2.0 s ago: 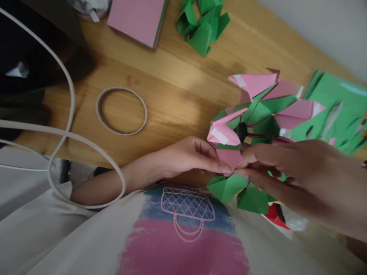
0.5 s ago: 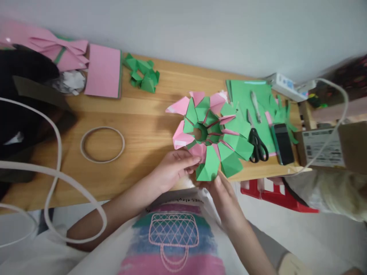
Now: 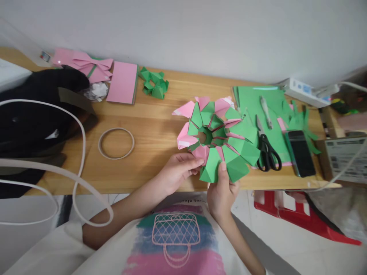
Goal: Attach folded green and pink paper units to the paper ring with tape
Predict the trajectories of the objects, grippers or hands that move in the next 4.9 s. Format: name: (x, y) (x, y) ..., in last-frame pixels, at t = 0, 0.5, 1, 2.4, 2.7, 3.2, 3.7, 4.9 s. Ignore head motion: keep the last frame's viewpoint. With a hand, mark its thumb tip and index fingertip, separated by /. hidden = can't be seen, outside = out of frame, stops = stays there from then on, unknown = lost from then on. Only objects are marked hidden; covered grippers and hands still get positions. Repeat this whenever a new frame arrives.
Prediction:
left hand: (205, 161)/(201, 163) (207, 160)/(203, 164) (207, 160)/(202, 164) (220, 174)/(214, 176) (217, 171)/(212, 174) (219, 171)/(213, 174) (223, 173)/(214, 174) (212, 165)/(206, 171)
right hand: (220, 163)/(215, 155) (217, 166)/(211, 166) (219, 170)/(211, 177) (232, 173)/(249, 190) (238, 173)/(254, 188) (231, 175)/(244, 190) (231, 177)/(241, 192) (216, 176)/(221, 184)

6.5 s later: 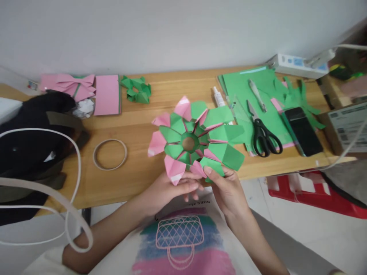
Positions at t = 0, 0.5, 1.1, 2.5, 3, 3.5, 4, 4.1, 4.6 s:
green and pink paper ring: (194, 141) (199, 140) (206, 138) (207, 121) (206, 122) (203, 122) (202, 119) (202, 119) (201, 113)
left hand: (204, 183)/(205, 180) (199, 178)/(203, 175) (202, 157)/(202, 159) (207, 148)/(206, 148) (207, 142)/(205, 151) (206, 138)/(204, 147) (205, 144)/(200, 147) (206, 143)/(201, 147) (198, 128)/(196, 136)
right hand: (205, 167)/(205, 163) (209, 164)/(205, 160) (215, 161)/(211, 164) (211, 147)/(211, 144) (210, 147)/(210, 138) (210, 148)/(207, 146) (207, 150)/(203, 150) (206, 149)/(203, 151) (213, 152)/(213, 162)

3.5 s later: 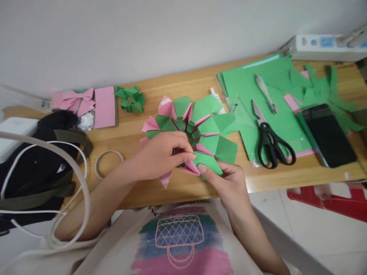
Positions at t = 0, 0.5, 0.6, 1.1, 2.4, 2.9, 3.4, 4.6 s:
green and pink paper ring: (189, 137) (188, 134) (189, 134) (186, 128) (171, 138) (174, 139) (174, 139) (170, 118)
left hand: (194, 154)/(191, 164) (192, 160)/(187, 164) (193, 160)/(188, 164) (185, 144)/(184, 151) (162, 167)/(170, 160) (150, 179)/(157, 173) (154, 180)/(162, 175) (178, 149)/(181, 133)
right hand: (198, 165)/(196, 161) (196, 166)/(193, 165) (195, 165)/(193, 165) (201, 169)/(202, 179) (198, 158)/(205, 160) (200, 167)/(205, 165) (187, 173)/(198, 162) (183, 143)/(181, 141)

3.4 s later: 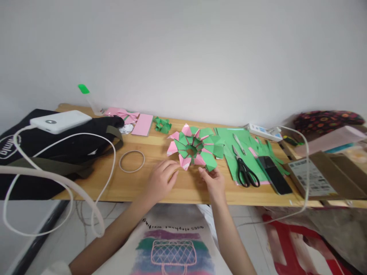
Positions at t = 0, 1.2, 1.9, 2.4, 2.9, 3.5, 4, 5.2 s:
green and pink paper ring: (194, 147) (193, 137) (191, 139) stops
thin white tape roll: (132, 161) (132, 161) (132, 161) (132, 161) (132, 161) (136, 161) (161, 168) (177, 187)
left hand: (175, 170)/(181, 168) (195, 153)/(197, 146) (198, 157)/(201, 150) (197, 149)/(195, 138) (194, 145)/(190, 133) (140, 154)/(141, 156) (151, 172)/(154, 174) (173, 182)/(181, 175)
right hand: (199, 168)/(204, 167) (197, 152)/(195, 152) (199, 156)/(194, 154) (200, 159)/(195, 156) (201, 154)/(198, 150) (201, 168)/(201, 170) (175, 179)/(175, 170) (188, 177)/(182, 174)

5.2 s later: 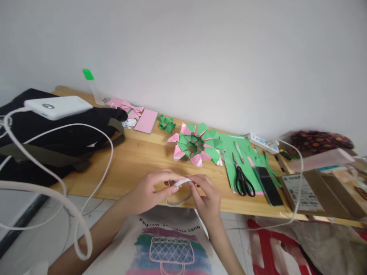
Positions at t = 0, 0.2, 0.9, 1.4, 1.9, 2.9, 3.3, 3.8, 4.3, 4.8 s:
thin white tape roll: (179, 192) (187, 194) (193, 189) (191, 191) (188, 191) (186, 210) (182, 231) (147, 178) (133, 157) (133, 157)
black-handled scissors: (241, 178) (241, 178) (240, 178) (246, 176) (259, 195) (241, 229) (236, 211) (243, 176) stops
folded green paper unit: hidden hidden hidden hidden hidden hidden hidden hidden (169, 126) (195, 153)
small white tape piece: hidden hidden hidden hidden hidden (204, 184) (205, 202) hidden hidden hidden
left hand: (177, 188)/(187, 181) (187, 188)/(196, 180) (200, 183)/(202, 172) (199, 185)/(201, 174) (198, 184)/(200, 168) (198, 206)/(207, 183) (184, 230)/(208, 202) (153, 144)/(158, 134) (165, 126)/(169, 121) (183, 149)/(192, 129)
right hand: (192, 183)/(186, 179) (196, 181)/(191, 178) (246, 187)/(246, 187) (248, 181)/(248, 184) (275, 228)/(225, 209) (246, 249)/(254, 253) (240, 219)/(245, 230) (242, 181)/(245, 188) (244, 177)/(245, 186) (205, 161)/(205, 146)

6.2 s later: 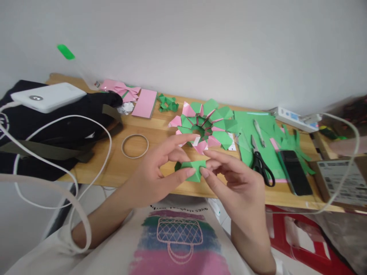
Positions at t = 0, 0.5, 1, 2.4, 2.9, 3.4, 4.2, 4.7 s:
folded green paper unit: (192, 170) (189, 176) (191, 177) (189, 167) (209, 142) (203, 145) (210, 133) (209, 127)
small white tape piece: (196, 141) (197, 140) (197, 134) (197, 130) (183, 125) hidden hidden (201, 131)
left hand: (193, 170)/(199, 138) (194, 166)/(200, 135) (194, 166)/(197, 130) (195, 159)/(202, 128) (191, 152)/(188, 123) (196, 157)/(182, 122) unknown
right hand: (202, 170)/(203, 153) (204, 176)/(202, 173) (208, 190)/(199, 181) (197, 169)/(200, 181) (205, 154)/(200, 163) (195, 163)/(192, 170) (209, 142)/(203, 158) (211, 136)/(200, 151)

